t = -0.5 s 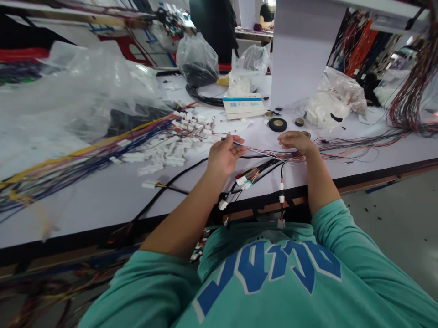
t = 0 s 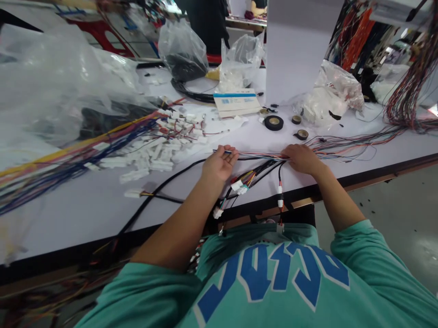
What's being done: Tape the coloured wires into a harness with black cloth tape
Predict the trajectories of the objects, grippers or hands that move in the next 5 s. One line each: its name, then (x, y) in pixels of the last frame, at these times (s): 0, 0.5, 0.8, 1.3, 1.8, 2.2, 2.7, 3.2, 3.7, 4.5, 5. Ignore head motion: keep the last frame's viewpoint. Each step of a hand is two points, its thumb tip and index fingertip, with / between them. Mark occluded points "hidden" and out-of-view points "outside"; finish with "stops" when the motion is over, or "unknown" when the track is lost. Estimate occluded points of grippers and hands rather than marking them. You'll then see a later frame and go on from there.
left hand: (220, 146)/(226, 148) (221, 146)/(227, 148) (219, 138)/(227, 144) (221, 143)/(228, 147) (222, 143)/(228, 147) (221, 143)/(227, 147) (222, 142)/(229, 147) (222, 142)/(229, 146) (224, 142)/(230, 146) (285, 157)/(282, 157) (282, 154)/(285, 155)
right hand: (291, 162)/(282, 156) (287, 152)/(283, 153) (286, 152)/(282, 150) (291, 154)/(288, 154) (288, 153)/(288, 155) (269, 173)/(265, 172) (289, 170)/(283, 169) (289, 165)/(291, 159) (293, 154)/(295, 160) (297, 144)/(299, 151) (288, 159)/(294, 167)

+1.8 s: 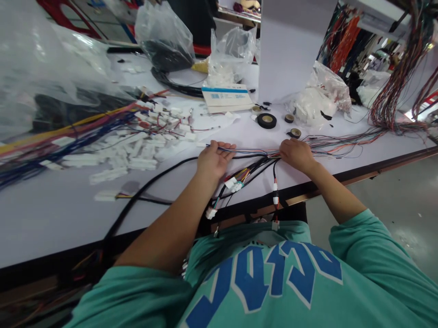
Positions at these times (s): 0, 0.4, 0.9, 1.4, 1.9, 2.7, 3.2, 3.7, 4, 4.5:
coloured wire harness with white connectors: (268, 158) (267, 158) (269, 159) (270, 159) (270, 159) (275, 159) (274, 159) (273, 157) (273, 158) (265, 168)
left hand: (212, 141)/(220, 145) (211, 140)/(219, 145) (212, 139)/(220, 144) (212, 139)/(220, 144) (214, 139)/(221, 143) (279, 155)/(275, 155) (275, 152)/(278, 153) (275, 142)/(274, 143) (239, 111)/(247, 124) (265, 149)/(263, 158)
right hand: (282, 151)/(281, 153) (263, 171)/(258, 170) (283, 168)/(277, 167) (283, 163)/(285, 157) (287, 152)/(289, 158) (291, 143)/(292, 149) (283, 157)/(287, 165) (301, 184)/(296, 189) (297, 204)/(290, 208) (248, 155)/(241, 144)

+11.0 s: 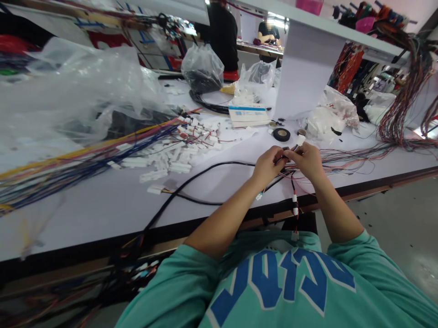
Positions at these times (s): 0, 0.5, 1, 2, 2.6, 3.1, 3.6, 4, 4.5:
coloured wire harness with white connectors: (286, 171) (285, 171) (285, 174) (280, 171) (274, 176) (280, 172) (280, 173) (280, 174) (273, 179)
small black cloth tape roll: (281, 159) (278, 146) (291, 166) (265, 166) (270, 165) (268, 166) (270, 166) (271, 167) (274, 169)
left hand: (284, 159)/(282, 159) (285, 153)/(277, 149) (292, 167)/(288, 159) (270, 153)/(267, 154) (266, 150)/(266, 156) (267, 150)/(268, 153) (274, 155)/(271, 151) (273, 158)/(274, 159) (273, 158)/(274, 161)
right hand: (284, 152)/(294, 158) (282, 152)/(286, 154) (285, 149)/(293, 152) (266, 156)/(263, 156) (276, 171)/(269, 175) (269, 157)/(268, 159) (274, 164)/(272, 163) (275, 164)/(274, 158) (277, 176)/(273, 181)

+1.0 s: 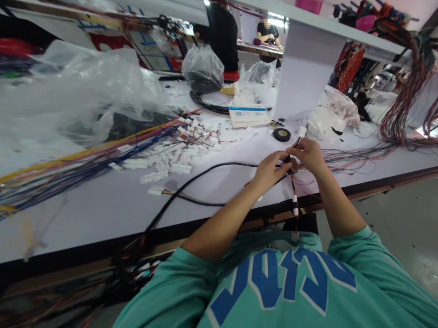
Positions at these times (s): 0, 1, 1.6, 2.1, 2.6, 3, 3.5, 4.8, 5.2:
coloured wire harness with white connectors: (285, 174) (280, 172) (274, 176) (280, 172) (280, 173) (280, 174) (273, 179) (282, 170) (281, 171)
small black cloth tape roll: (292, 166) (265, 167) (270, 166) (268, 167) (270, 166) (271, 167) (274, 170) hidden hidden
left hand: (292, 167)/(288, 159) (270, 154)/(267, 155) (266, 150)/(265, 156) (267, 150)/(268, 154) (274, 155)/(271, 152) (273, 158)/(274, 160) (273, 159)/(274, 161) (273, 160)/(276, 165) (278, 157)/(282, 161)
right hand: (285, 149)/(293, 152) (266, 157)/(263, 156) (276, 171)/(269, 176) (269, 158)/(268, 159) (274, 164)/(272, 164) (275, 164)/(274, 158) (277, 177)/(274, 182) (287, 167)/(286, 162) (281, 161)/(278, 161)

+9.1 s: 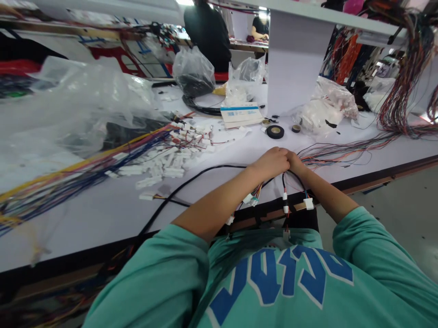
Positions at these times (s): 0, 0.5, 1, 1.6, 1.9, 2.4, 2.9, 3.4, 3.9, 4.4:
coloured wire harness with white connectors: (281, 173) (282, 168) (276, 171) (279, 170) (278, 170) (278, 166) (276, 164) (275, 166) (276, 165) (279, 157)
small black cloth tape roll: hidden (275, 166) hidden hidden hidden (297, 149) (299, 147) (300, 146) (300, 146) hidden
left hand: (284, 165)/(281, 172) (277, 163)/(278, 165) (276, 161)/(277, 168) (279, 165)/(279, 166) (276, 162)/(277, 166) (276, 160)/(275, 159) (272, 161)/(265, 167) (261, 173)/(264, 175) (263, 170)/(265, 170) (263, 162)/(269, 164)
right hand: (279, 161)/(275, 164) (287, 156)/(285, 149) (279, 175)/(275, 170) (281, 164)/(278, 162) (280, 161)/(282, 163) (293, 148)/(288, 149) (294, 147)/(292, 135) (288, 175)/(284, 159) (290, 166)/(286, 157) (287, 159)/(285, 154)

